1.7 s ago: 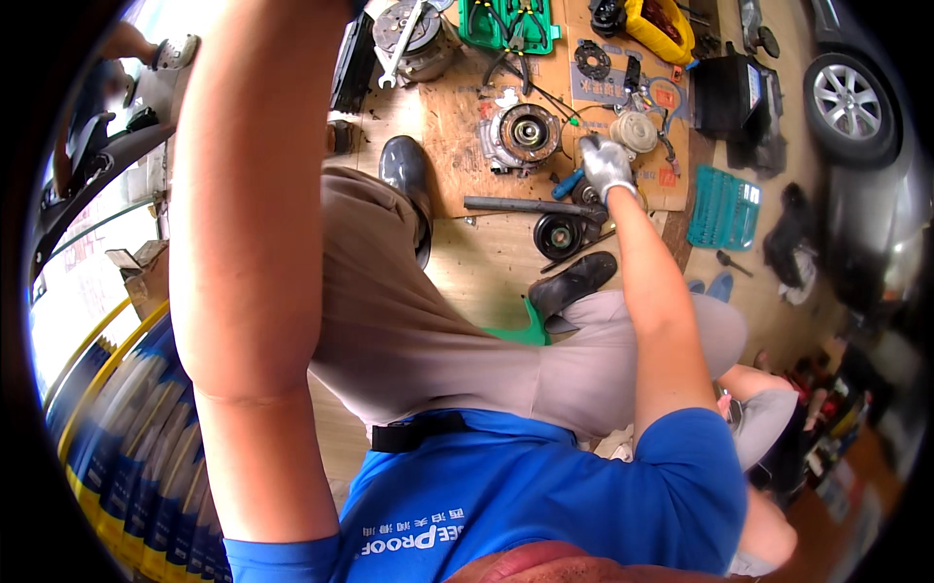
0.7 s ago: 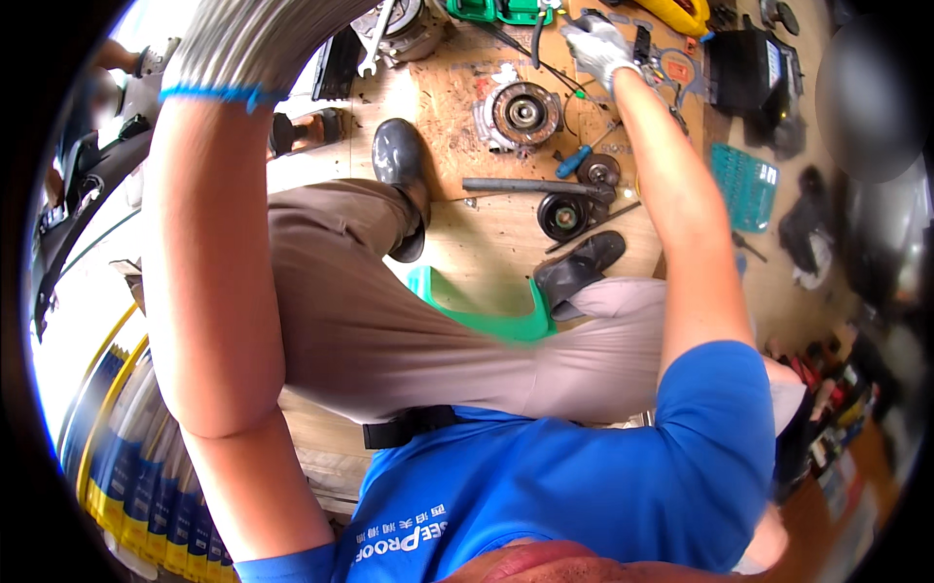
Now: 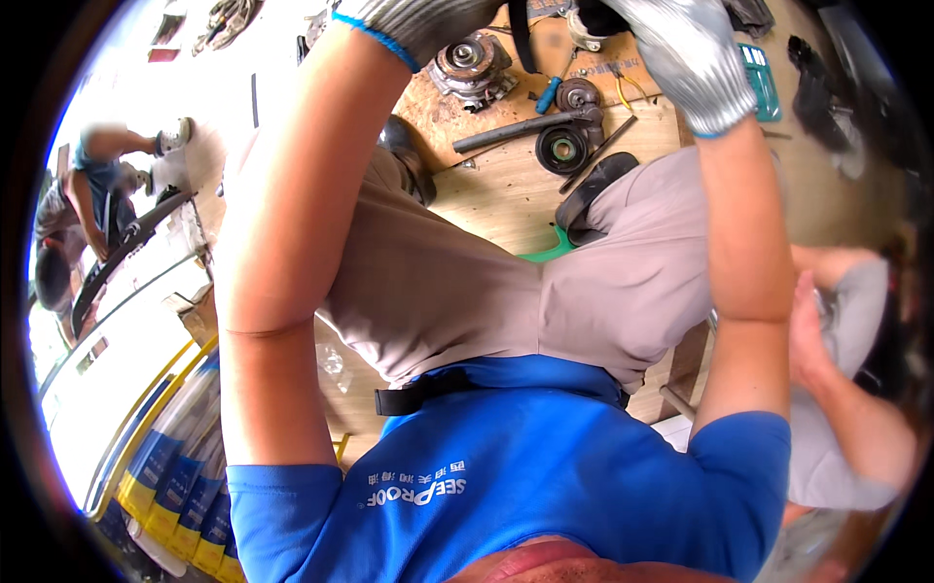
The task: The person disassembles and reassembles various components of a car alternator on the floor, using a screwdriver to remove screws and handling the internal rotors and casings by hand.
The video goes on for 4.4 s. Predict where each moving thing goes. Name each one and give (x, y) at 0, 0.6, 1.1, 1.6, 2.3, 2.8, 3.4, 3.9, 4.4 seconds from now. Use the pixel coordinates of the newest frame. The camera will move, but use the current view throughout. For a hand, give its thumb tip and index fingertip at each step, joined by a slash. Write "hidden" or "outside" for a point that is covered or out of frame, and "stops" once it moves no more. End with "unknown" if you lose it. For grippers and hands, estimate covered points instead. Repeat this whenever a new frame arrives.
black-handled snap ring pliers: (521, 26) outside outside outside (485, 6) (487, 18) (469, 19) outside outside
right hand: outside outside outside outside outside outside (469, 0)/(494, 7) outside outside

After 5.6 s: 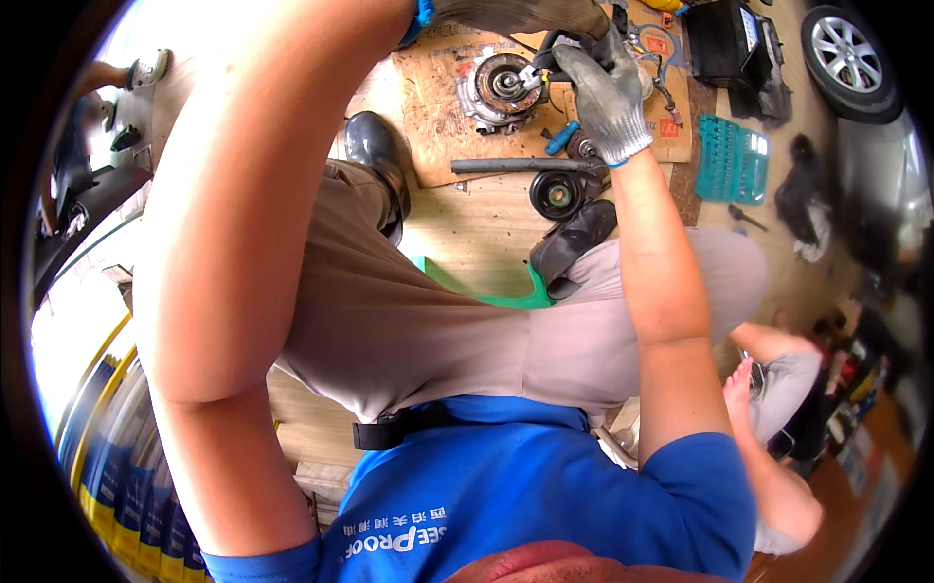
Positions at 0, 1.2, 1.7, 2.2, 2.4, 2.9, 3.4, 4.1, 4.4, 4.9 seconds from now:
black-handled snap ring pliers: (549, 61) (525, 63) (520, 64) (530, 60) (534, 60) (531, 60) (531, 60) (528, 63) (539, 56) (531, 53)
left hand: (588, 10)/outside (521, 22)/(499, 24) (517, 41)/(485, 39) (516, 35)/(486, 41) (516, 39)/(490, 45) (506, 54)/(487, 54) (501, 45)/(485, 47) (489, 41)/(477, 45) (499, 40)/(483, 39) (489, 36)/(473, 40)
right hand: (556, 48)/(584, 4) (507, 87)/(510, 36) (509, 82)/(510, 39) (514, 73)/(515, 34) (512, 70)/(516, 34) (506, 69)/(511, 31) (515, 67)/(513, 34) (498, 77)/(514, 35) (497, 79)/(508, 24) (487, 77)/(490, 28)

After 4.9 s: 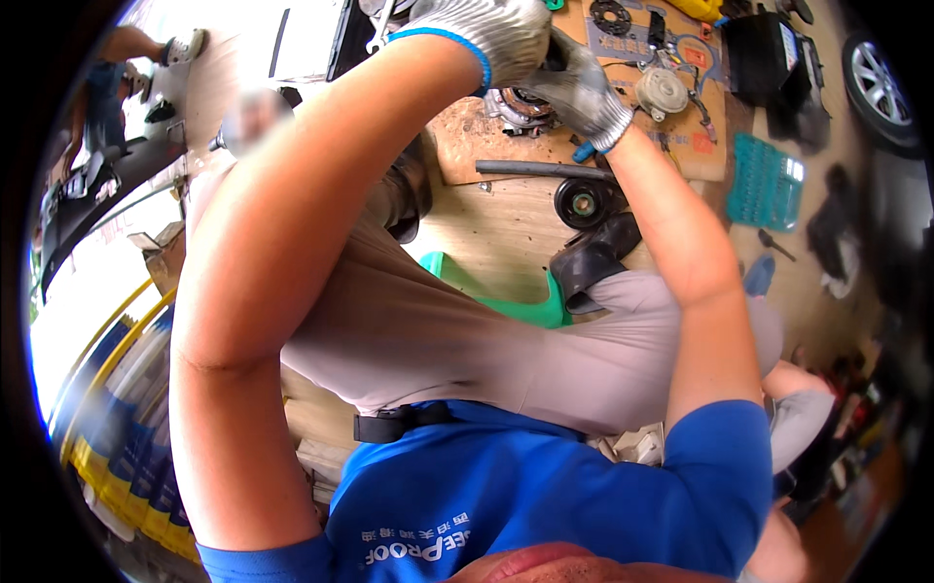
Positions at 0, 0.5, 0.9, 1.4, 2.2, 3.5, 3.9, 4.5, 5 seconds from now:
black-handled snap ring pliers: (555, 55) (532, 69) (488, 93) (473, 104) (481, 101) (554, 67) (546, 83) (562, 67) outside
left hand: (509, 36)/(493, 40) (498, 45)/(497, 34) (462, 60)/(438, 27) (477, 67)/(439, 64) (469, 53)/(430, 56) outside outside (558, 18)/outside outside
right hand: (510, 78)/(516, 28) (483, 95)/(492, 23) (487, 107)/(468, 66) (473, 129)/(458, 75) (473, 103)/(482, 93) (560, 38)/(560, 6) (551, 40)/(555, 21) (598, 17)/(591, 7) unknown

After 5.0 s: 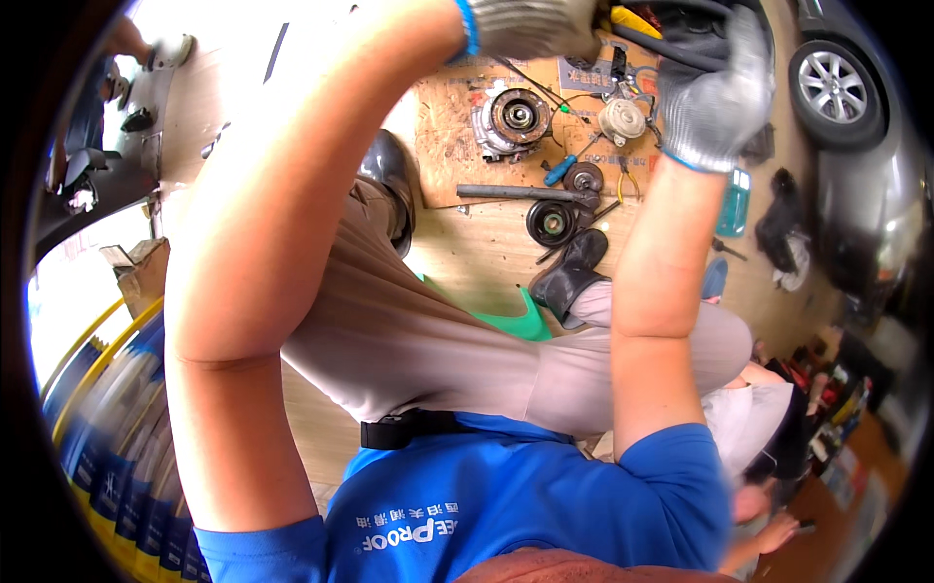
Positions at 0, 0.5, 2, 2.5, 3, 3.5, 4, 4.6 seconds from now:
black-handled snap ring pliers: (642, 26) (561, 26) hidden hidden hidden hidden hidden hidden
blue-handled screwdriver: (568, 163) (568, 163) (568, 163) (557, 165) (580, 152) (563, 154) (595, 170) (579, 160)
left hand: (585, 40)/(562, 22) outside outside outside outside outside outside (508, 42)/(492, 22)
right hand: (746, 26)/outside (621, 47)/(609, 45) (603, 119)/(604, 127) (546, 165)/(557, 164) (548, 173)/(565, 165) (542, 166)/(561, 160) (590, 171)/(584, 162) (572, 153)/(568, 164)

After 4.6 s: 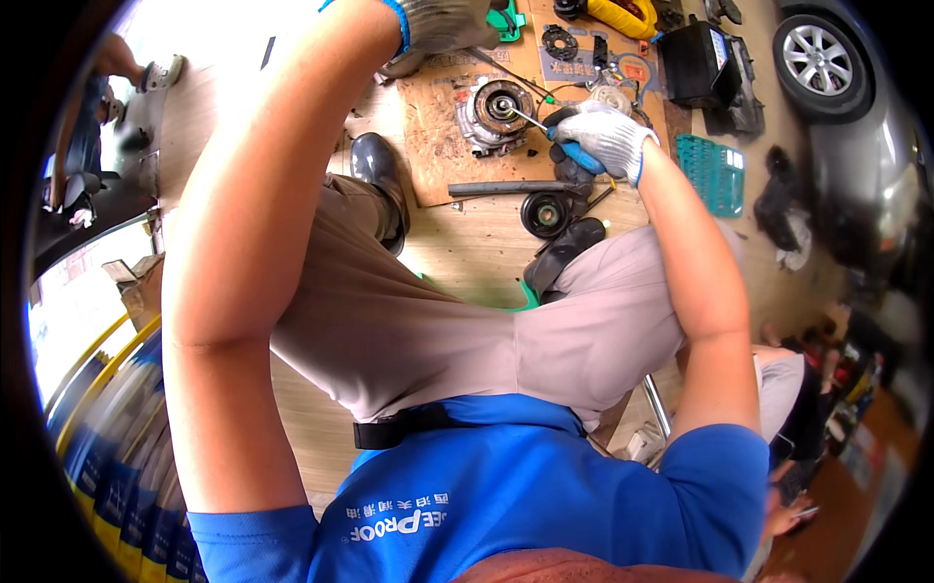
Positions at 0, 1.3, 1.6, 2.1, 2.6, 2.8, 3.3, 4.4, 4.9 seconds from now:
blue-handled screwdriver: (562, 141) (557, 58) (525, 61) (507, 65) (515, 31) (538, 33) (540, 54) (568, 68) (577, 142)
left hand: (479, 31)/(463, 15) (488, 127)/(446, 110) (498, 127)/(462, 97) (517, 126)/(479, 94) (506, 128)/(481, 90) (503, 126)/(478, 93) (496, 119)/(476, 89) (436, 97)/(409, 95) (447, 128)/(428, 121)
right hand: (556, 136)/(554, 148) (537, 66)/(557, 48) (516, 71)/(523, 48) (498, 76)/(503, 47) (497, 41)/(508, 26) (505, 33)/(524, 21) (515, 60)/(531, 46) (553, 76)/(563, 78) (581, 145)/(585, 141)

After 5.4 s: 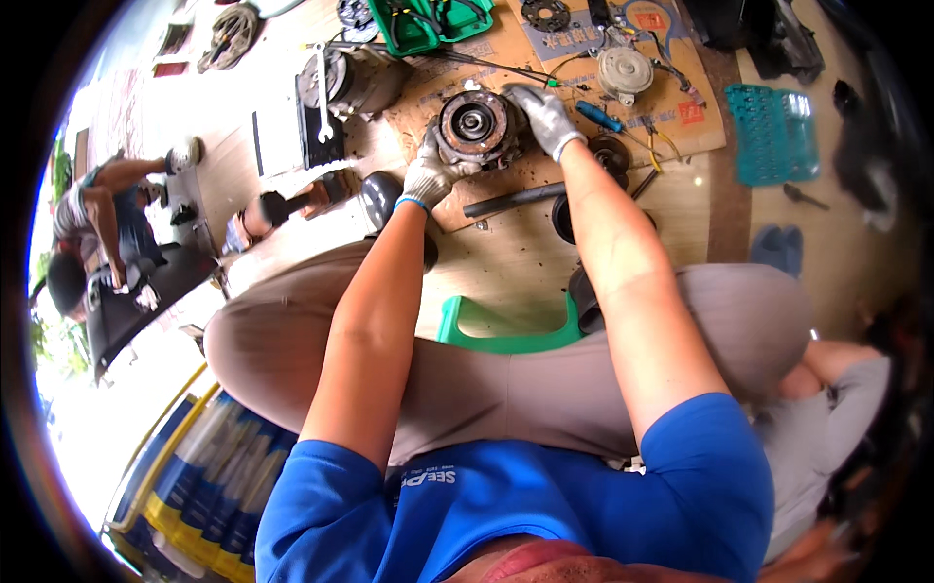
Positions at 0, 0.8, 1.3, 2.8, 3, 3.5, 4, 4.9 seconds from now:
metal alternator body with rusty round face: (479, 131) (498, 125) (530, 157) (461, 140) (466, 133) (474, 128) (474, 128) (481, 121)
left hand: (481, 167)/(445, 119) (479, 154)/(448, 96) (544, 153)/(509, 127) (445, 140)/(450, 128) (437, 134)/(449, 123) (416, 157)/(379, 116) (312, 37)/(285, 28) (461, 106)/(469, 109)
right hand: (516, 90)/(510, 84) (513, 121)/(485, 106) (538, 159)/(509, 138) (498, 101)/(483, 101) (502, 92)/(487, 91) (542, 66)/(539, 66) (484, 58)/(520, 26) (481, 151)/(474, 82)

